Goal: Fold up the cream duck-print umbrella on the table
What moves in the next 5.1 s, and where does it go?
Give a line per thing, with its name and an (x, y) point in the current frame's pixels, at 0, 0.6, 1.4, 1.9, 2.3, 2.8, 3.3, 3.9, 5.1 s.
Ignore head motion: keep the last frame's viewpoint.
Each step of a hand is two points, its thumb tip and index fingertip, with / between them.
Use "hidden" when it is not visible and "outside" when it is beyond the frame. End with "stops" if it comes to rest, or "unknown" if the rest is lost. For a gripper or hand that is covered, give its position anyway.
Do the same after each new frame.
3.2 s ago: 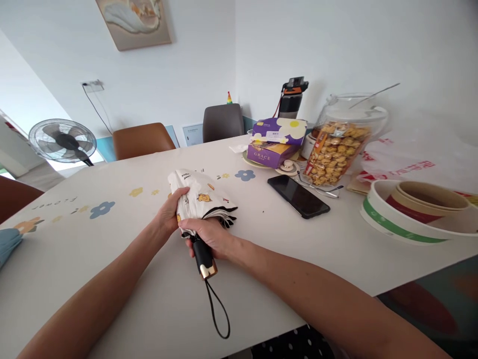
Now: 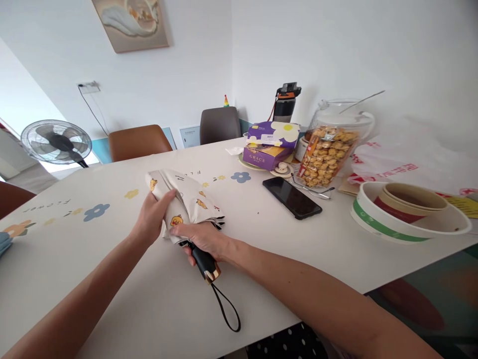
cream duck-print umbrella: (185, 211) (180, 213) (177, 209) (184, 210) (185, 210) (183, 209) (187, 213) (188, 224) (185, 224)
left hand: (176, 190)/(175, 187) (170, 191)/(173, 188) (166, 186)/(167, 184) (180, 197)/(179, 196) (181, 197)/(179, 198) (178, 194)/(182, 191) (165, 190)/(168, 190) (202, 213)/(206, 214) (184, 218)/(184, 225)
right hand: (170, 231)/(180, 235) (166, 233)/(177, 242) (167, 232)/(177, 235) (174, 223)/(180, 231) (174, 222)/(181, 230) (171, 225)/(174, 220) (172, 230)/(179, 233) (169, 248)/(175, 249) (166, 248)/(173, 247)

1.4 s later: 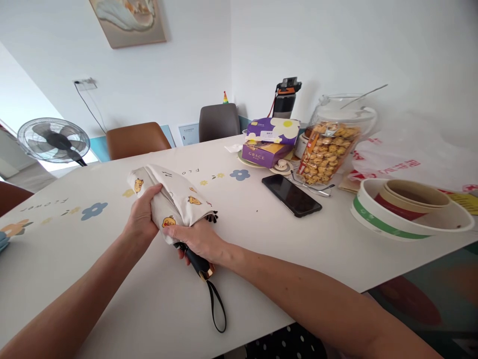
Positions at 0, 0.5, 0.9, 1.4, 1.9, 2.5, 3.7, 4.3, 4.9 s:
cream duck-print umbrella: (174, 207) (181, 209) (182, 209) (181, 207) (185, 211) (185, 222) stops
left hand: (163, 184)/(164, 182) (177, 195)/(177, 195) (178, 195)/(177, 196) (175, 193)/(179, 189) (162, 188)/(165, 188) (199, 212)/(203, 213) (181, 217)/(182, 224) (185, 215)/(189, 216) (196, 216)/(198, 217)
right hand: (164, 231)/(174, 233) (170, 221)/(178, 230) (171, 220)/(178, 229) (167, 224)/(171, 218) (168, 229)/(176, 232) (166, 247)/(172, 248) stops

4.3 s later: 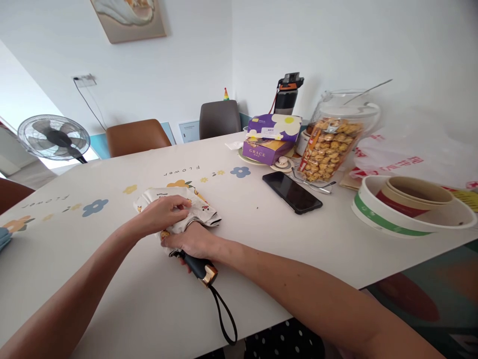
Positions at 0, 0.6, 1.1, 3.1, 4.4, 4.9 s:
cream duck-print umbrella: (183, 219) (182, 220) (182, 220) (186, 196) (184, 203) (186, 200)
left hand: (186, 212)/(190, 213) (197, 212)/(198, 213) (201, 208)/(200, 212) (134, 189)/(137, 190) (167, 177)/(161, 175) (154, 171)/(148, 173)
right hand: (163, 243)/(172, 244) (165, 243)/(172, 244) (165, 243)/(172, 245) (190, 188)/(189, 202) (171, 224)/(179, 227) (177, 214)/(184, 217)

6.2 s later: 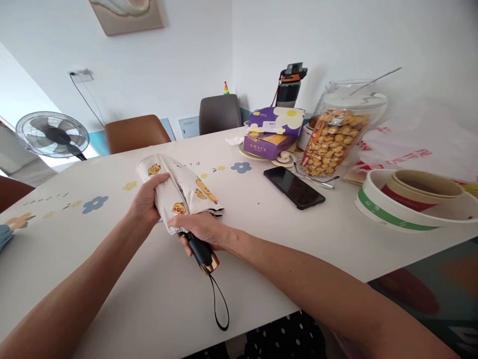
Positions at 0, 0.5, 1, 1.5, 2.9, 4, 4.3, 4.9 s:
cream duck-print umbrella: (181, 199) (181, 199) (180, 199) (174, 204) (189, 198) stops
left hand: (170, 175)/(173, 173) (173, 179)/(173, 174) (171, 175)/(172, 172) (143, 167)/(146, 167) (187, 188)/(189, 187) stops
right hand: (167, 224)/(176, 229) (169, 220)/(177, 229) (167, 224)/(177, 226) (162, 236)/(176, 236) (173, 213)/(177, 224) (173, 213)/(180, 219) stops

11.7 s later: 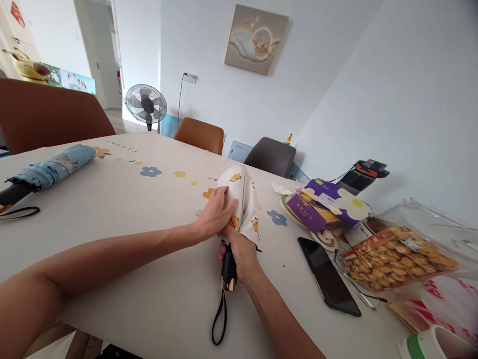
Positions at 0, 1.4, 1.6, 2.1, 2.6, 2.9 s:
cream duck-print umbrella: (236, 214) (212, 226) (211, 226) (231, 227) stops
left hand: (231, 196)/(228, 188) (206, 176)/(206, 180) (202, 177)/(201, 178) (252, 231)/(254, 223) (255, 248)/(263, 246) (266, 230)/(270, 235)
right hand: (220, 226)/(227, 234) (200, 243)/(200, 254) (197, 242)/(201, 252) (219, 226)/(219, 232) (221, 235)/(220, 237) (220, 233)/(219, 233)

